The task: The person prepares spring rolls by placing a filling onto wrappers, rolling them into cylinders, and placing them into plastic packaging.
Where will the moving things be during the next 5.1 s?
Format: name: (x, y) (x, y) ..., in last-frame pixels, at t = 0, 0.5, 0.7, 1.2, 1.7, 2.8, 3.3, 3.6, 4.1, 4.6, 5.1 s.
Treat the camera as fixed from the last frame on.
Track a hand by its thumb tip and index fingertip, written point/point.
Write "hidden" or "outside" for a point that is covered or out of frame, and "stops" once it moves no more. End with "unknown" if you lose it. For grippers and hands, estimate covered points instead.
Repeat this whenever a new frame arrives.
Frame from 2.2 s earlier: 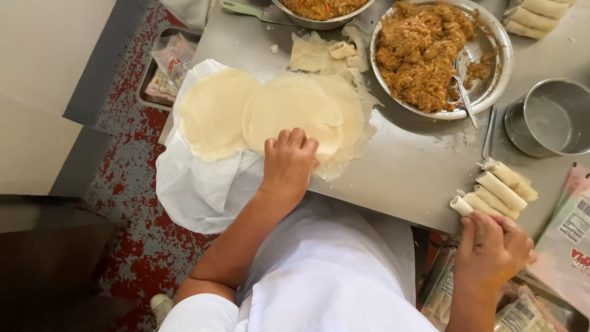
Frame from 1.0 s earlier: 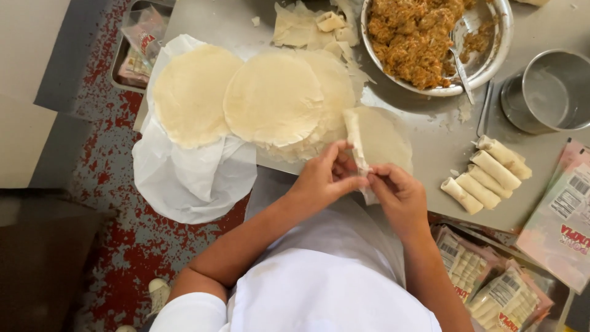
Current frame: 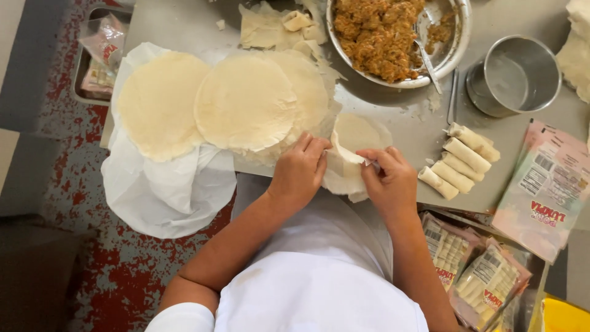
thin wrapper / spring roll: (355, 157) (354, 174) (359, 160) (348, 167) (347, 168) (365, 140) (377, 133) (361, 149) (381, 154) (363, 151) (391, 118)
thin round wrapper: hidden hidden hidden hidden hidden (294, 144) (259, 119) (260, 123) (274, 119) (247, 102) (228, 103)
left hand: (324, 155)/(328, 147) (348, 151)/(347, 144) (324, 128)/(327, 131) (337, 137)/(332, 132) (346, 141)/(337, 135) (293, 112)/(287, 112) (221, 79)/(211, 86) (239, 90)/(205, 82) (275, 102)/(267, 100) (280, 97)/(264, 74) (254, 90)/(255, 65)
right hand: (367, 164)/(360, 154) (359, 149)/(359, 150) (397, 145)/(389, 149) (384, 148)/(379, 145) (351, 154)/(364, 148) (418, 127)/(413, 134) (409, 132)/(416, 139) (374, 140)/(398, 129) (318, 117)/(324, 114) (357, 104)/(359, 104) (415, 99)/(423, 94)

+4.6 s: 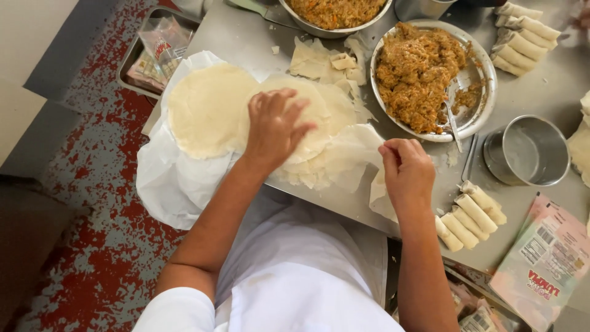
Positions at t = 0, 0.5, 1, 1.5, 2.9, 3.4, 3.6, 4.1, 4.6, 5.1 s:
thin wrapper / spring roll: (381, 189) (413, 165) (406, 192) (408, 185) (396, 195) (398, 193) (389, 187) (395, 195) (394, 193) (390, 191)
thin round wrapper: (290, 124) (272, 121) stops
left hand: (317, 125)/(307, 101) (294, 114)/(300, 93) (377, 192)/(383, 167) (390, 181)/(390, 177) (379, 152)/(380, 153) (382, 172)/(389, 174) (378, 196)/(380, 197) (349, 183)/(372, 179) (369, 193)/(387, 186) (383, 204)/(380, 203)
right hand: (384, 145)/(385, 146) (439, 154)/(447, 151) (442, 193)/(452, 181) (396, 196)/(420, 174) (379, 227)/(372, 215) (401, 229)/(395, 214) (401, 200)/(400, 180) (529, 153)/(514, 153) (449, 192)/(466, 153) (379, 185)/(379, 157)

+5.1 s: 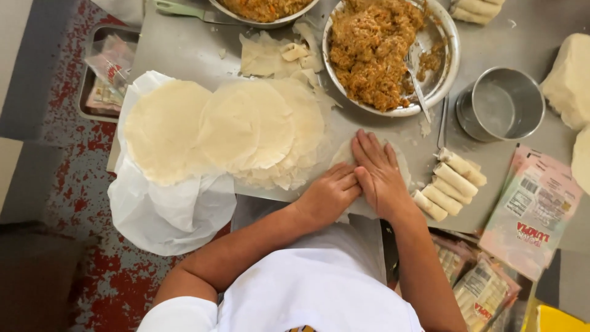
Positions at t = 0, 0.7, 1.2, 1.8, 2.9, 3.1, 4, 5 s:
metal fork: (417, 88) (417, 88) (417, 88) (446, 50) (449, 102) (466, 82) (450, 136) (386, 196)
dollop of orange filling: hidden hidden hidden hidden (422, 78) (435, 66) (423, 121) (358, 192)
left hand: (363, 188)/(361, 188) (349, 211)/(355, 208) (354, 209)/(354, 203) (363, 211)/(380, 196) (365, 215)/(366, 182) (368, 214)/(363, 187) (365, 215)/(362, 176) (367, 214)/(366, 151)
right hand: (356, 170)/(352, 140) (350, 164)/(364, 135) (368, 166)/(395, 118) (475, 80)/(469, 64) (476, 125)/(470, 103) (496, 101)/(483, 84) (475, 155)/(465, 139) (416, 216)/(404, 204)

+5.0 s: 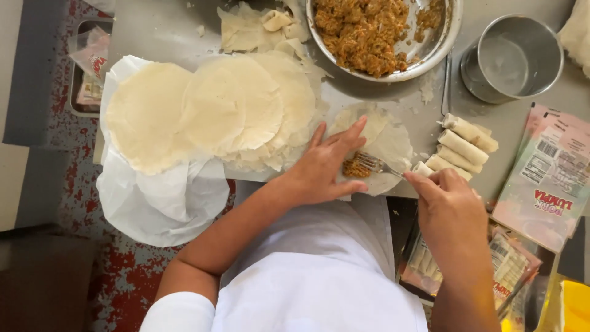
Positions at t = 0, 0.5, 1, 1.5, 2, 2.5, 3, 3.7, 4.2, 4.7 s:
thin wrapper / spring roll: (372, 149) (373, 145) (368, 144) (368, 146) (375, 139) (371, 139) (385, 134) (367, 127) (360, 128) (371, 127)
metal fork: (387, 169) (442, 109) (442, 64) stops
left hand: (366, 189)/(361, 120) (367, 208)/(375, 163) (357, 183)/(351, 185) (357, 173)/(353, 176) (369, 132)/(384, 111) (363, 164)/(375, 146) (365, 136)/(364, 142) (352, 139)/(360, 128) (327, 144)/(325, 142) (356, 148)/(356, 144)
right hand: (420, 187)/(407, 175) (466, 137)/(456, 132) (403, 119)/(407, 118) (377, 173)/(379, 174) (370, 151)/(380, 134) (362, 168)/(369, 154) (392, 164)/(386, 154) (378, 149)/(380, 130) (367, 155)/(351, 146) (373, 151)/(370, 133)

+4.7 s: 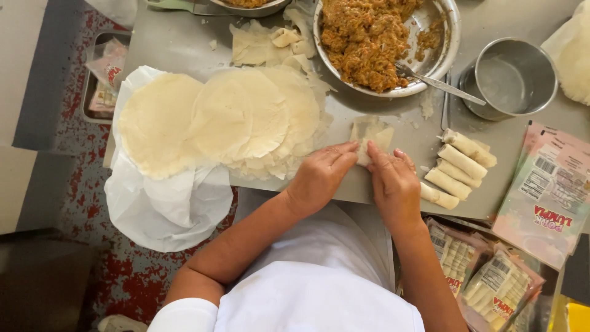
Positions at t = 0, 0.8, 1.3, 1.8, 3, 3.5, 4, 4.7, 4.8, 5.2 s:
thin wrapper / spring roll: (371, 141) (370, 141) (369, 145) (370, 144) (370, 141) (367, 140) (369, 139) (377, 132) (376, 129) (384, 121)
left hand: (356, 161)/(356, 157) (371, 163)/(376, 160) (368, 161)/(374, 161) (354, 168)/(365, 151) (364, 143)/(358, 147) (358, 140)/(360, 131) (365, 125)/(369, 125) (355, 124)/(369, 117) (354, 122)/(368, 117) (365, 110)/(369, 114)
right hand: (373, 164)/(370, 146) (387, 149)/(375, 126) (374, 145)/(358, 127) (368, 175)/(371, 156) (373, 142)/(370, 138) (372, 145)/(373, 135) (376, 135)/(376, 130) (383, 136)/(386, 118) (387, 132)/(389, 119) (397, 116)/(395, 111)

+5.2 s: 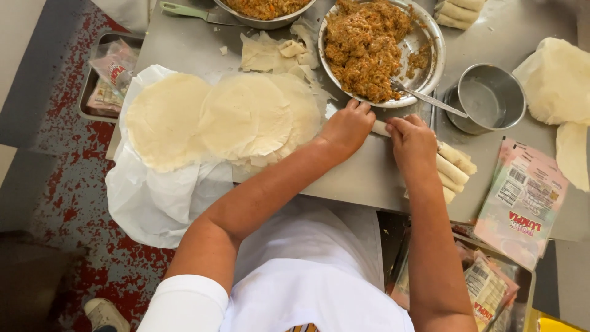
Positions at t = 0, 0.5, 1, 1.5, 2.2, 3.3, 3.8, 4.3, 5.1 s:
thin wrapper / spring roll: (380, 127) (393, 115) (370, 164) (363, 148) (445, 179) (442, 190) stops
thin round wrapper: (230, 120) (230, 120) (230, 120) (230, 120) (230, 120) (254, 149) (367, 127) (197, 63) (220, 122)
left hand: (360, 119)/(364, 123) (383, 119)/(394, 111) (370, 168)/(374, 141) (364, 147)/(365, 129) (384, 194)/(393, 177) (278, 113)/(281, 112) (276, 141)/(269, 137) (216, 88)/(220, 89) (291, 119)/(286, 121)
right hand: (389, 126)/(388, 122) (384, 130)/(389, 120) (382, 158)/(389, 130) (360, 172)/(383, 136) (439, 185)/(443, 179) (287, 151)/(305, 94) (371, 106)/(380, 102) (257, 108)/(266, 81) (305, 126)/(303, 131)

